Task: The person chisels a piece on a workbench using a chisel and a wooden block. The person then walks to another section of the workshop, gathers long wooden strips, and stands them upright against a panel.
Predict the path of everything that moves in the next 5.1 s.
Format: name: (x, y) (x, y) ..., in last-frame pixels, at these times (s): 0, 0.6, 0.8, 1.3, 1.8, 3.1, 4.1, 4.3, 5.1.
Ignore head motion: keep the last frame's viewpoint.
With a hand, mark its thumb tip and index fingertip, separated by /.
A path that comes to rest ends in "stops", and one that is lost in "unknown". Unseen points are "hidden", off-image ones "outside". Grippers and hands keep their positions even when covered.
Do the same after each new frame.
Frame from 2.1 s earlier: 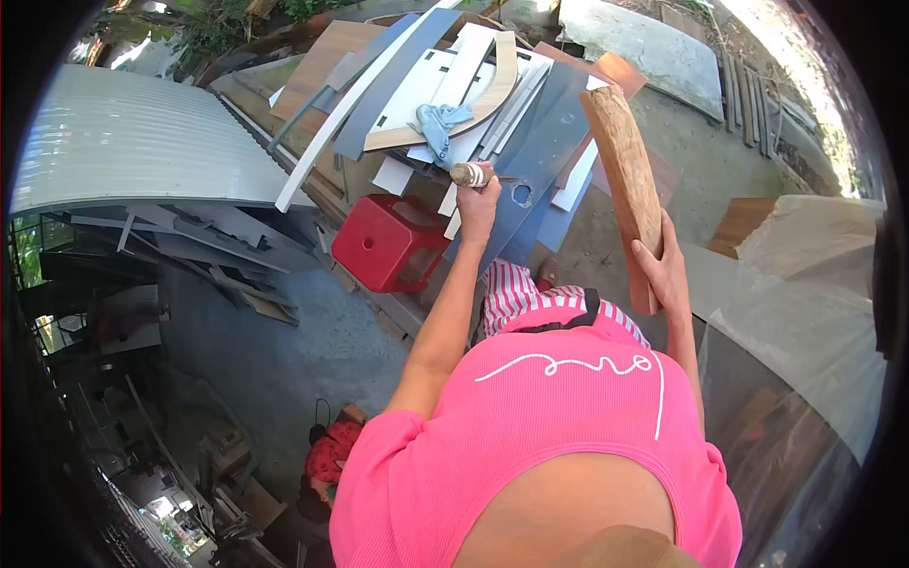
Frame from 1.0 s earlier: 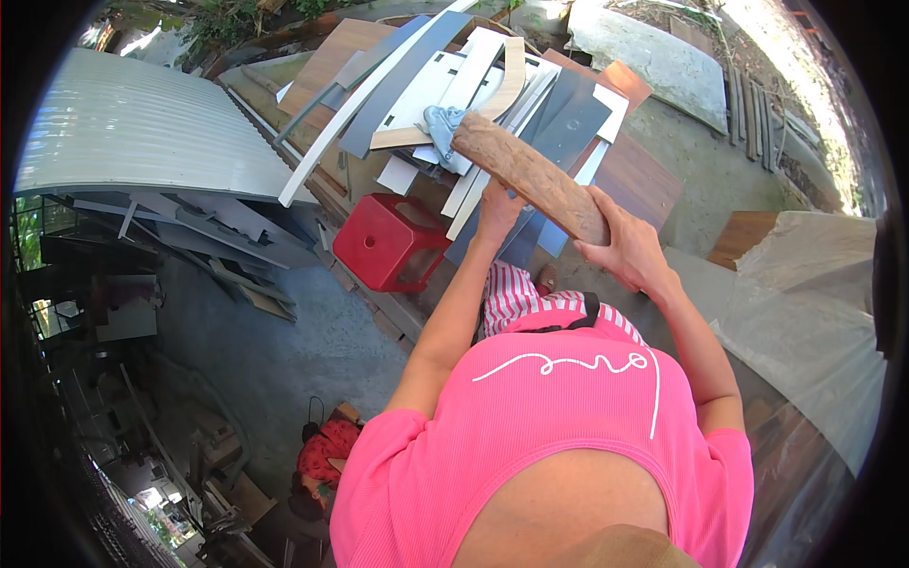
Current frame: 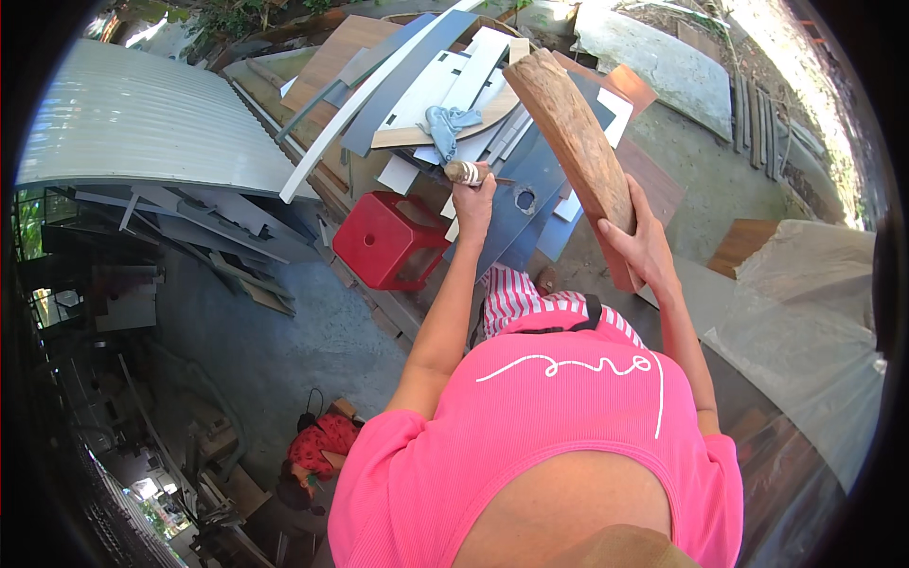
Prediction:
wooden-handled chisel: (474, 175) (487, 183) (490, 185) hidden hidden (493, 181) (520, 130) (522, 129) (534, 129)
long wooden block: (585, 163) (584, 173) (584, 176) (497, 167) (493, 165) (551, 106) (649, 216) (653, 220) (647, 198)
left hand: (492, 176)/(485, 167) (502, 184)/(494, 172) (507, 187)/(499, 175) (523, 195)/(512, 181) (526, 189)/(514, 175) (509, 181)/(498, 173) (539, 143)/(518, 132) (542, 140)/(519, 134) (548, 142)/(525, 130)

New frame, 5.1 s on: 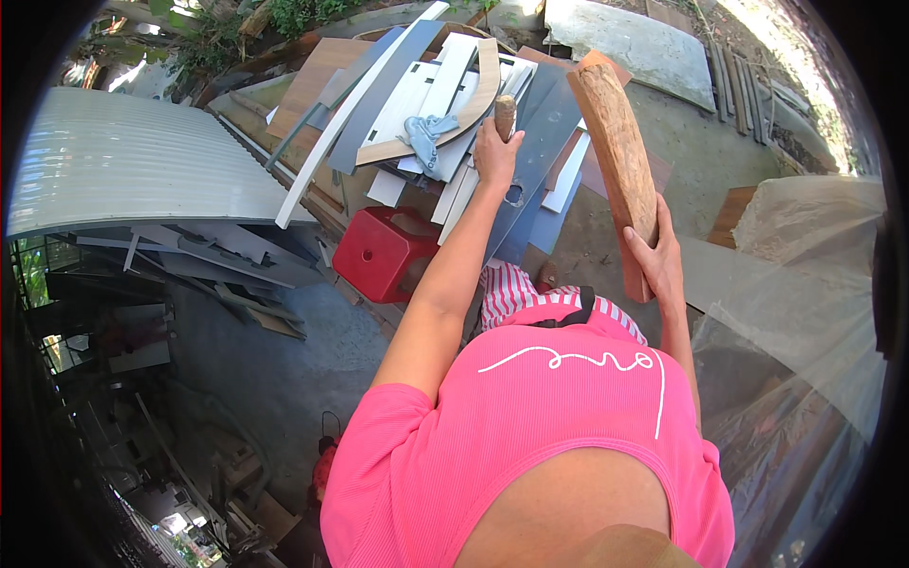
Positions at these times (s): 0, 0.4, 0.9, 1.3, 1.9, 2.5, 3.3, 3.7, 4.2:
wooden-handled chisel: (506, 124) (502, 122) (499, 125) (501, 128) (503, 129) (492, 130) (477, 139) (507, 139) (519, 149)
long wooden block: (625, 173) (610, 129) (580, 112) (595, 91) (552, 131) (545, 142) (593, 164) (585, 135) (558, 156)
left hand: (522, 134)/(498, 126) (521, 135)/(498, 127) (519, 133)/(495, 131) (519, 139)/(495, 131) (520, 141)/(501, 133) (513, 140)/(493, 132) (498, 143)/(477, 139) (521, 149)/(500, 139) (536, 157)/(518, 143)
right hand: (628, 230)/(655, 191) (624, 193)/(650, 145) (602, 185)/(628, 125) (595, 142)/(625, 66) (570, 164)/(587, 119) (557, 174)/(569, 134) (602, 193)/(609, 169) (595, 176)/(610, 140) (570, 203)/(592, 155)

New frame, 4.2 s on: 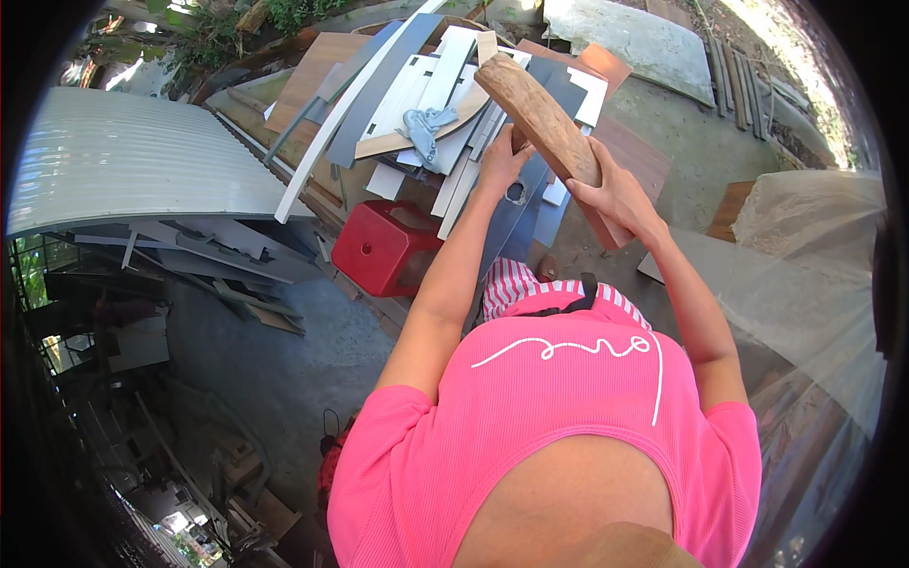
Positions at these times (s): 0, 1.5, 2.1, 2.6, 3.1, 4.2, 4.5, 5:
wooden-handled chisel: (518, 139) (458, 146) (468, 165) (476, 173) (475, 168) (506, 139) (505, 145) (500, 163)
long wooden block: (558, 145) (625, 179) (634, 193) (621, 205) (576, 212) (616, 194) (614, 192) (620, 197)
left hand: (535, 147)/(518, 133) (471, 134)/(456, 132) (486, 164)/(477, 155) (500, 177)/(494, 164) (496, 176)/(490, 165) (516, 157)/(512, 147) (516, 160)/(512, 151) (512, 173)/(507, 163)
right hand: (571, 191)/(591, 144) (630, 207)/(639, 180) (639, 217)/(648, 197) (623, 229)/(634, 209) (565, 240)/(595, 223) (510, 259)/(623, 245) (516, 256)/(620, 240) (494, 264)/(612, 242)

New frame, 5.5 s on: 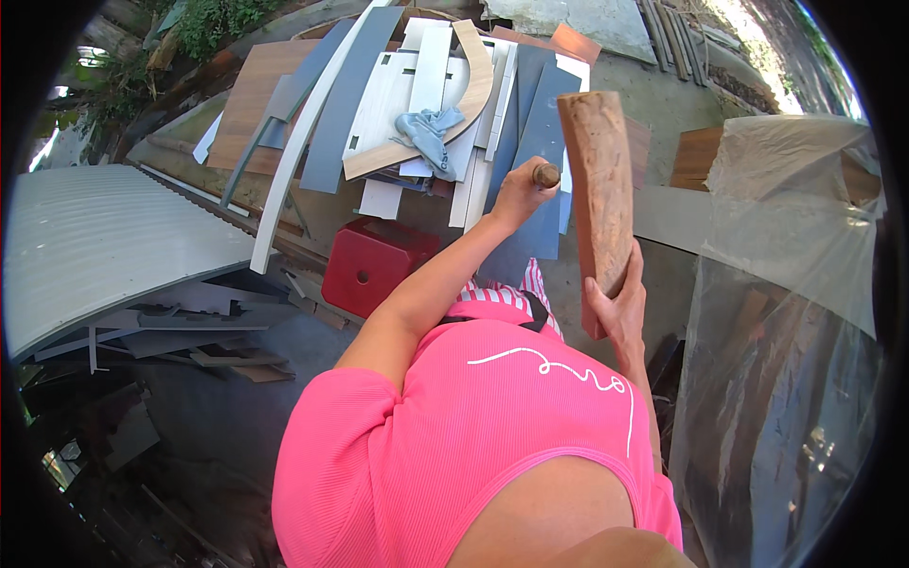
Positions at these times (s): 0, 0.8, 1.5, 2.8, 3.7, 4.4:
wooden-handled chisel: (545, 176) (546, 172) (531, 156) (502, 148) (537, 173) (490, 145)
long wooden block: (602, 206) (724, 201) (575, 178) (610, 239) (641, 169) (644, 213)
left hand: (558, 185)/(548, 174) (555, 179)/(545, 169) (554, 167)/(542, 154) (526, 152)/(516, 149) (555, 181)/(539, 169) (505, 138)/(497, 141)
right hand: (588, 282)/(634, 235) (616, 284)/(684, 240) (581, 246)/(621, 200) (598, 276)/(621, 255) (613, 249)/(657, 210) (626, 253)/(652, 233)

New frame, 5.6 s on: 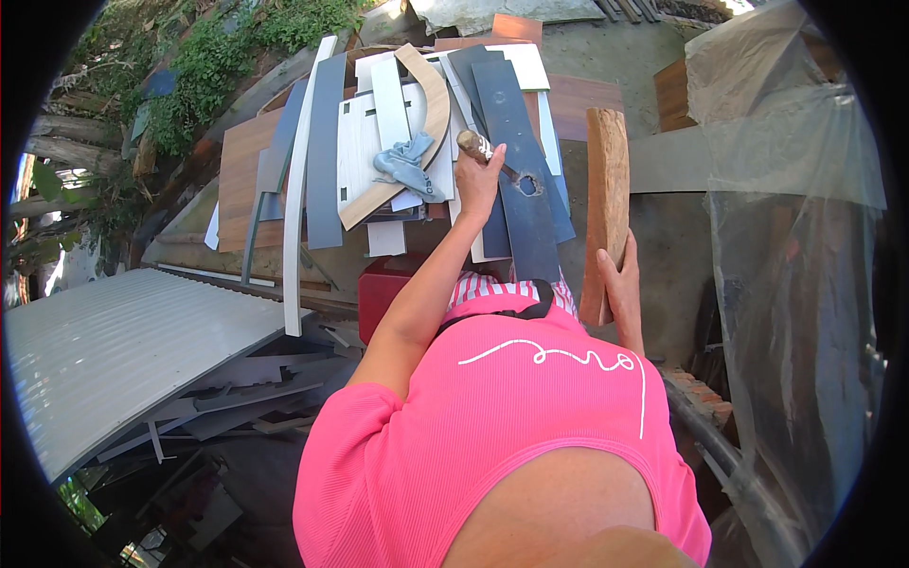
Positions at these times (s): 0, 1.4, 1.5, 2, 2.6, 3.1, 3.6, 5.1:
wooden-handled chisel: (484, 153) (515, 161) (519, 163) (522, 161) (468, 161) (467, 164) (483, 164) (453, 177)
long wooden block: hidden (659, 129) (627, 128) (652, 131) (611, 192) (619, 213) (605, 209) (629, 227)
left hand: (504, 148)/(487, 153) (536, 165)/(510, 155) (540, 168)/(516, 157) (538, 169)/(519, 154) (475, 151)/(467, 157) (475, 151)/(466, 156) (503, 161)/(492, 167) (450, 163)/(447, 170)

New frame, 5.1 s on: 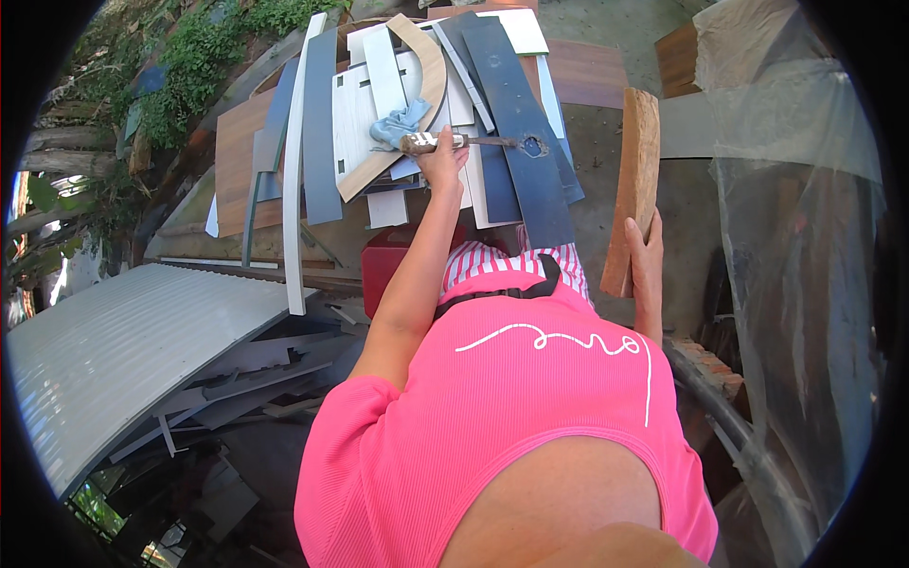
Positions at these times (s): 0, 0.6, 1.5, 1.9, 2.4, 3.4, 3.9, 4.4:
wooden-handled chisel: (452, 142) (464, 134) (399, 181) (362, 152) (359, 119) (413, 122) (502, 110) (518, 121)
long wooden block: (636, 189) (636, 200) (506, 189) (508, 200) (508, 200) (513, 192) (637, 246) hidden
left hand: (447, 127)/(445, 136) (458, 117)/(458, 127) (404, 167)/(388, 166) (358, 139)/(347, 141) (357, 104)/(347, 107) (417, 107)/(405, 109) (519, 104)/(504, 102) (538, 119)/(521, 112)
right hand: (629, 221)/(646, 205) (635, 235)/(654, 217) (547, 229)/(550, 192) (529, 162)/(535, 149) (523, 151)/(528, 148) (540, 227)/(558, 192) (640, 274)/(660, 265) unknown

